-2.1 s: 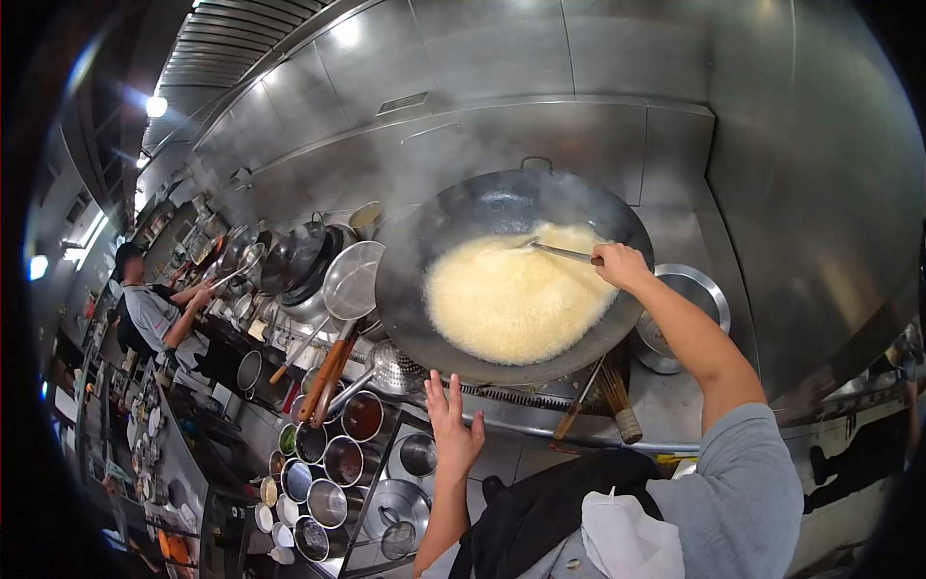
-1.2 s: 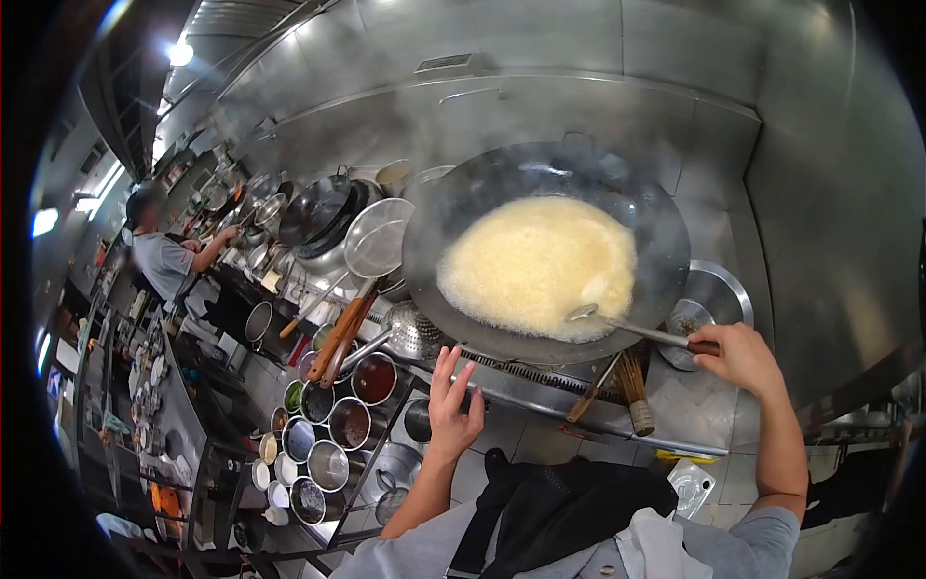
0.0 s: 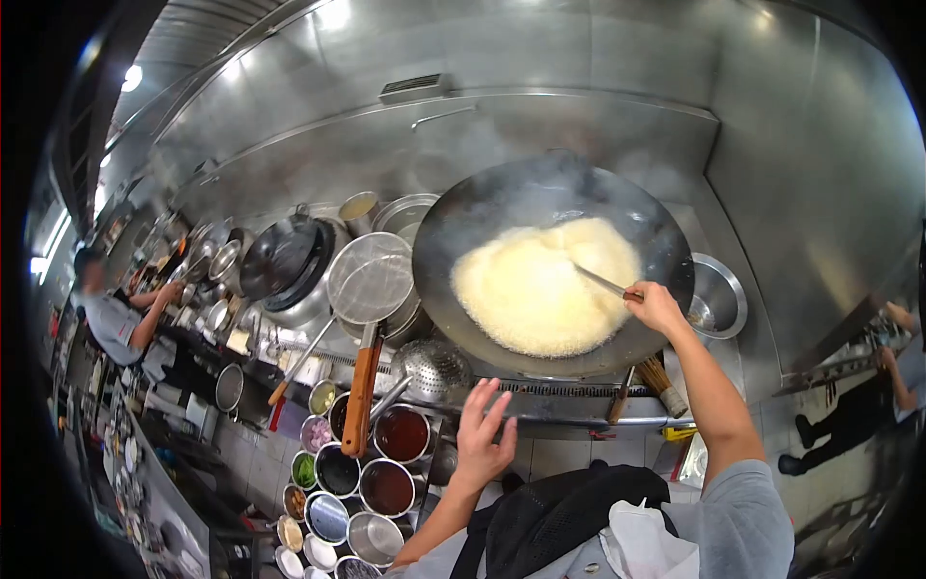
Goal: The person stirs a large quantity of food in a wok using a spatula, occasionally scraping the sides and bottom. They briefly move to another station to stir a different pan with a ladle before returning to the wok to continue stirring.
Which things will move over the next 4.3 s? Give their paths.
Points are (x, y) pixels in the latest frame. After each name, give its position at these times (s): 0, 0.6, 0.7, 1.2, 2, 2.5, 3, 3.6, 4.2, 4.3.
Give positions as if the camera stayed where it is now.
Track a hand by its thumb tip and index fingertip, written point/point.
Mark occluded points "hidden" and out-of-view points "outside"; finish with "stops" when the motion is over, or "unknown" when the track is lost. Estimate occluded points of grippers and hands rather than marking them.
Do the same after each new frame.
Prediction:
long metal wok spatula: (602, 281) (667, 342) (690, 336) (692, 305) (690, 307) (688, 306) (689, 306) (688, 306) (690, 311) (692, 319)
left hand: (511, 416)/(509, 390) (574, 412)/(571, 369) (574, 411)/(568, 366) (580, 401)/(576, 363) stops
right hand: (629, 299)/(629, 291) (737, 368)/(732, 355) (756, 365)/(751, 354) (719, 379)/(709, 381) (729, 369)/(717, 368) (727, 366)/(719, 373) (732, 364)/(724, 371) (732, 363)/(725, 368) (740, 362)/(734, 365) (750, 364)/(745, 365)

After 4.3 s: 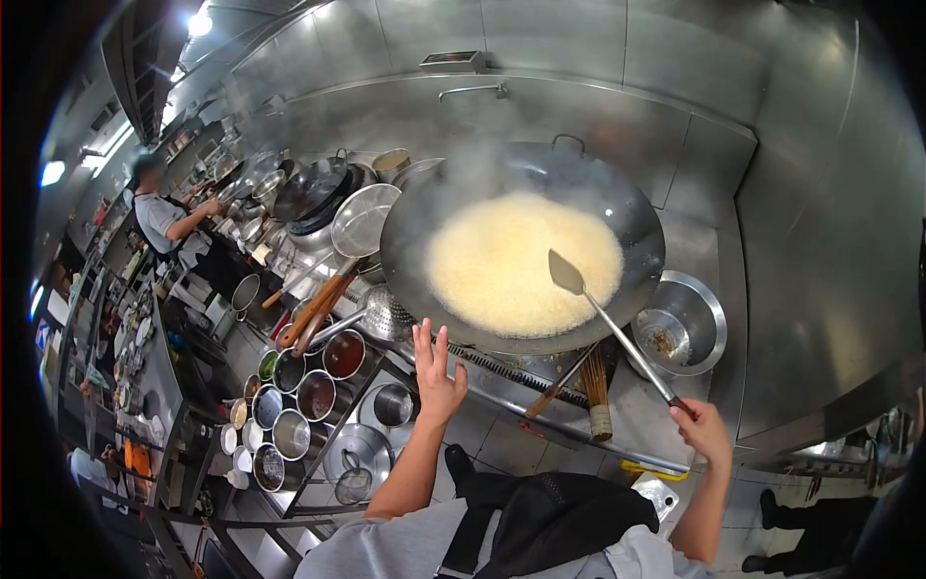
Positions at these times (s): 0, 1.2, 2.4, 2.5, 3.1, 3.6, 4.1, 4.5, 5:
long metal wok spatula: (616, 331) (505, 230) (577, 322) (584, 309) (552, 231) (586, 267) (612, 327) (514, 311) (509, 224)
left hand: (455, 361)/(444, 322) (431, 362)/(436, 332) (436, 363)/(442, 333) (435, 362)/(439, 330) (228, 546)/(156, 561) (345, 570)/outside (442, 359)/(444, 325) (441, 374)/(446, 333) (437, 377)/(444, 335)
right hand: (671, 409)/(669, 409) (526, 262)/(533, 251) (629, 370)/(631, 345) (629, 352)/(631, 332) (585, 253)/(585, 240) (620, 292)/(619, 276) (661, 368)/(661, 344) (560, 346)/(562, 328) (533, 255)/(538, 247)

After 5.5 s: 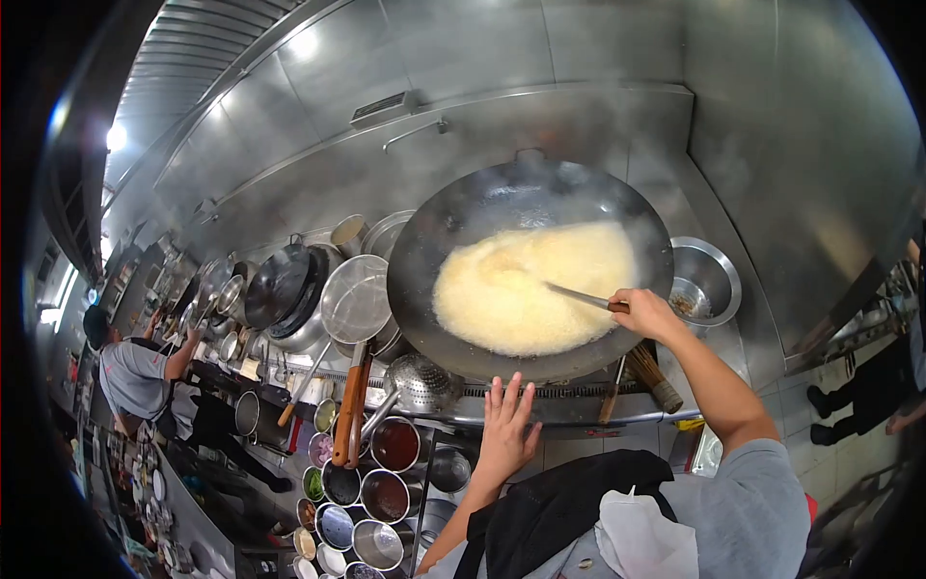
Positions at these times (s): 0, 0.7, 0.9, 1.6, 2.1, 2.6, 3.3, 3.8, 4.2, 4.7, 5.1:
long metal wok spatula: (579, 295) (629, 335) (658, 299) (567, 244) (636, 288) (616, 335) (540, 261) (592, 321) (642, 359) (649, 351) (658, 348)
left hand: (538, 422)/(533, 382) (539, 421)/(532, 382) (540, 422)/(532, 381) (539, 421)/(532, 380) (536, 420)/(533, 381) (535, 422)/(531, 382) (532, 424)/(530, 383) (532, 425)/(532, 385) (537, 429)/(533, 389) (540, 425)/(535, 388) (548, 386)/(527, 393)
right hand: (617, 312)/(615, 298) (697, 352)/(692, 331) (703, 313)/(698, 295) (612, 256)/(608, 249) (687, 303)/(683, 286) (680, 341)/(670, 324) (572, 277)/(572, 266) (639, 341)/(638, 323) (709, 401)/(708, 388) (678, 423)/(670, 414) (685, 417)/(678, 402)

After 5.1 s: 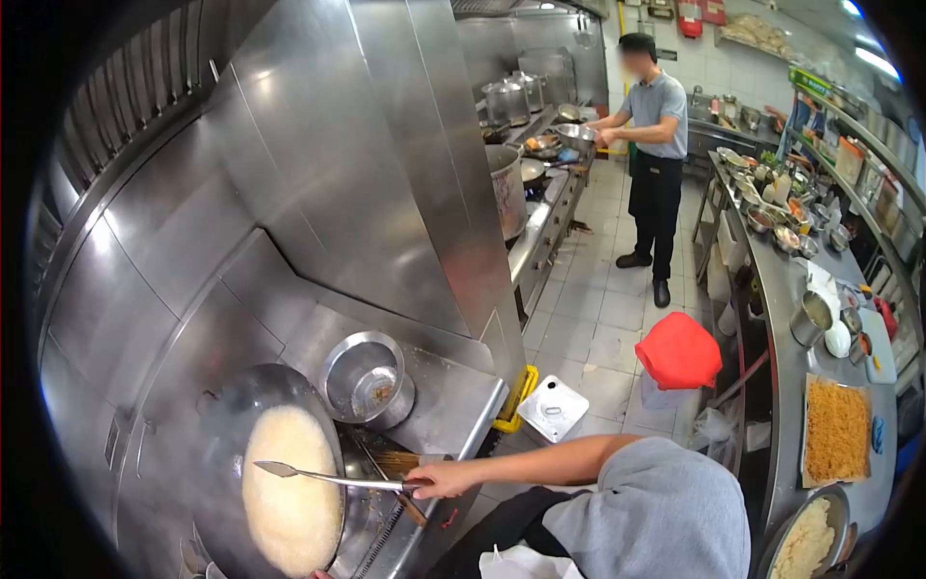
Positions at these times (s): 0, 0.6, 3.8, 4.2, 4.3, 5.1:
long metal wok spatula: (340, 481) (341, 479) hidden (333, 487) (332, 485) (348, 415)

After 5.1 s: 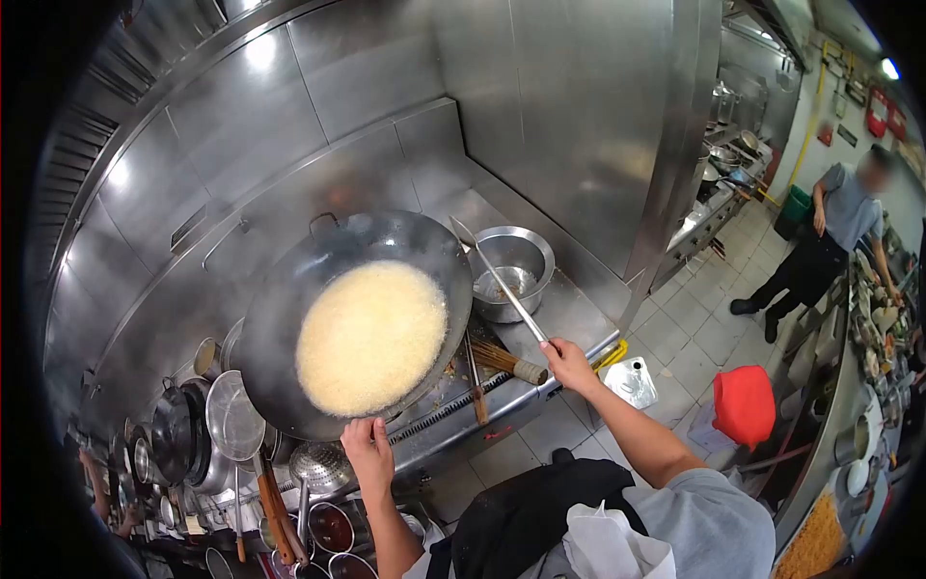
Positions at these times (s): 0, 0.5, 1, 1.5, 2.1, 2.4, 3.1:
long metal wok spatula: (502, 285) (505, 290) (519, 292) (478, 303) (480, 303) (483, 305) (513, 319)
left hand: (380, 418)/(378, 422) (380, 418)/(378, 423) (381, 418)/(379, 425) (390, 416)/(386, 415) (391, 413)/(381, 425) (398, 413)/(384, 422) (400, 415)/(383, 421)
right hand: (540, 342)/(543, 348) (545, 345)/(552, 351) (554, 343)/(561, 350) (524, 355)/(528, 361) (531, 353)/(537, 362) (533, 352)/(539, 357) (560, 316)/(545, 307)

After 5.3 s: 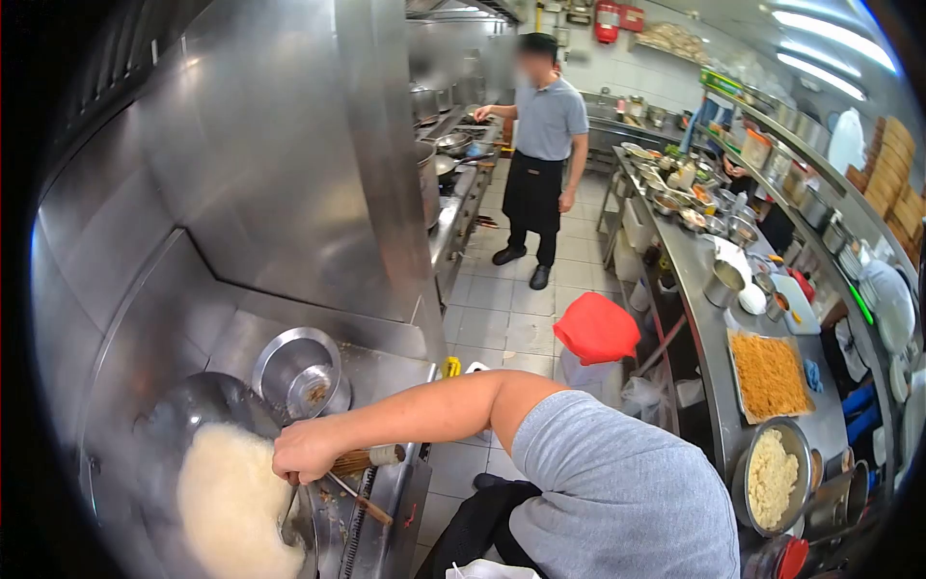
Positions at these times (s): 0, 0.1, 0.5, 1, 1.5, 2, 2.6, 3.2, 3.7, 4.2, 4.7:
long metal wok spatula: hidden (276, 513) (229, 502) (259, 487) (281, 533) (226, 523) (279, 529) (276, 455) (220, 475) (241, 477) (294, 504)

